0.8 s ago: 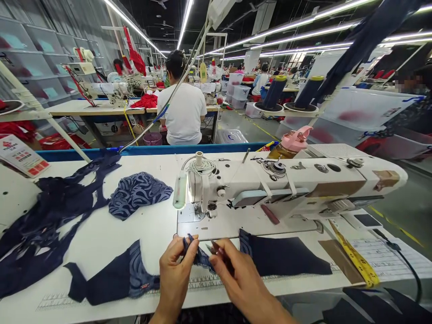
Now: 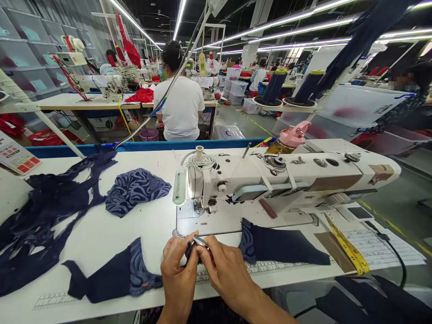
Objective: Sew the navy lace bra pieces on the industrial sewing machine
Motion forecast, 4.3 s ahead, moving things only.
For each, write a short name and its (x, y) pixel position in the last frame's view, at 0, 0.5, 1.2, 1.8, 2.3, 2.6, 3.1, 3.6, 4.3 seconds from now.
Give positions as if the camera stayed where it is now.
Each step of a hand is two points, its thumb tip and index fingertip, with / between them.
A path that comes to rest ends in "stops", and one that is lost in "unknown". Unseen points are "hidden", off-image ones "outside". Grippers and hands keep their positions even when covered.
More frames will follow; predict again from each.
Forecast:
navy lace bra band: (190, 250) (196, 252) (197, 251) (205, 236) (207, 238) (207, 240) (206, 241) (206, 242) (209, 243)
pink thread snips: (200, 241) (207, 241) (210, 242) (235, 209) (245, 218) stops
left hand: (195, 246)/(197, 235) (197, 247)/(197, 235) (202, 246)/(194, 225) (201, 252)/(208, 241) (201, 247)/(207, 240) (203, 252)/(209, 244) (202, 252)/(208, 243) (202, 251)/(208, 243) (196, 265)/(205, 251)
right hand: (203, 247)/(205, 254) (206, 246)/(213, 259) (199, 249)/(210, 253) (237, 215)/(238, 208) (214, 242)/(209, 234) (218, 245)/(209, 236) (219, 248)/(208, 236) (219, 250)/(205, 235) (242, 248)/(227, 236)

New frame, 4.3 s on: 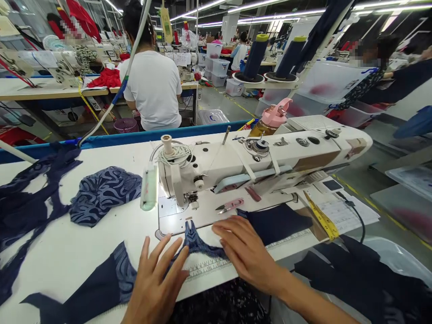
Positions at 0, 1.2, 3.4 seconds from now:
navy lace bra band: (194, 241) (153, 251) (142, 297)
left hand: (181, 266)/(190, 251) (162, 282)/(163, 256) (116, 304)/(118, 275)
right hand: (227, 241)/(212, 231) (253, 288)/(225, 275) outside/(160, 318)

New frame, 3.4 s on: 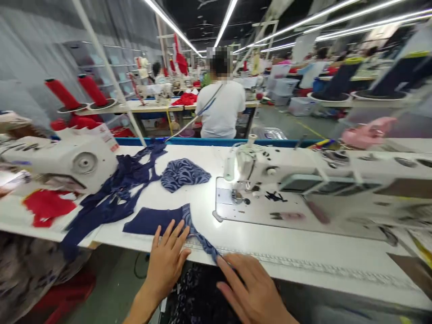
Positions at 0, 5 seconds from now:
navy lace bra band: (206, 247) (174, 221)
left hand: (185, 245)/(190, 226) (81, 232)/(76, 224)

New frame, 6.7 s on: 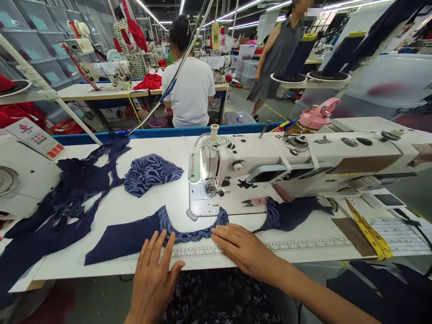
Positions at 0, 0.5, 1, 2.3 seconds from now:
navy lace bra band: (220, 222) (228, 216) (235, 204) (240, 198)
left hand: (178, 258)/(176, 235) (182, 231)/(184, 212) (198, 220)/(206, 208) (204, 212)/(213, 198)
right hand: (224, 249)/(210, 239) (232, 235)/(225, 230) (221, 222)/(218, 220) (221, 210)/(221, 215)

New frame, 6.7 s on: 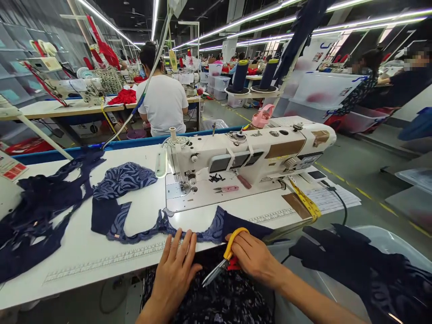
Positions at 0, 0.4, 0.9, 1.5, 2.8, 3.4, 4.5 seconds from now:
navy lace bra band: (164, 225) (167, 226) (171, 231) (176, 234) (178, 230) (181, 232) (183, 235)
red and yellow handled scissors: (224, 263) (222, 282) (233, 275) (226, 265) (237, 275) (235, 277) (230, 278)
left hand: (200, 259)/(198, 234) (199, 270)/(206, 270) (204, 255)/(210, 256) (208, 266)/(210, 264) (210, 264)/(210, 259) (207, 258)/(209, 255) (209, 261)/(213, 263)
right hand: (235, 250)/(230, 251) (232, 269)/(233, 276) (235, 267)/(234, 267) (234, 268)/(232, 265) (233, 289)/(248, 284) (229, 290)/(244, 288) (224, 290)/(238, 286)

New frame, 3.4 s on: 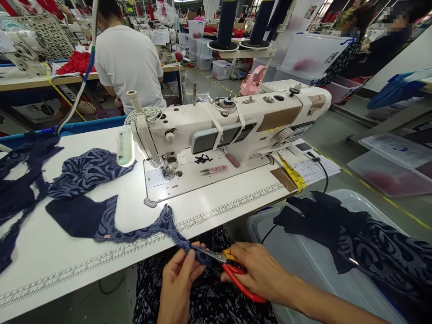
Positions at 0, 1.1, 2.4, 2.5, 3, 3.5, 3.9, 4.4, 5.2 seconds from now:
navy lace bra band: (166, 223) (169, 227) (176, 229) (179, 231) (181, 232) (183, 231) (182, 233) (192, 253) (187, 261)
red and yellow handled scissors: (226, 258) (222, 259) (220, 259) (218, 259) (219, 259) (216, 258) (222, 256) (220, 248) (222, 249)
left hand: (196, 248)/(198, 241) (198, 250)/(203, 248) (192, 246)/(197, 246) (195, 248)/(199, 248) (192, 243)/(196, 244) (195, 242)/(199, 243) (194, 244)/(198, 247) (185, 258)/(188, 256) (176, 255)/(178, 255)
right hand: (221, 273)/(235, 267) (216, 273)/(229, 265) (212, 273)/(225, 268) (210, 273)/(225, 268) (212, 272)/(225, 268) (209, 269)/(221, 269) (211, 263)/(223, 273) (199, 256)/(209, 256) (206, 256)/(217, 258)

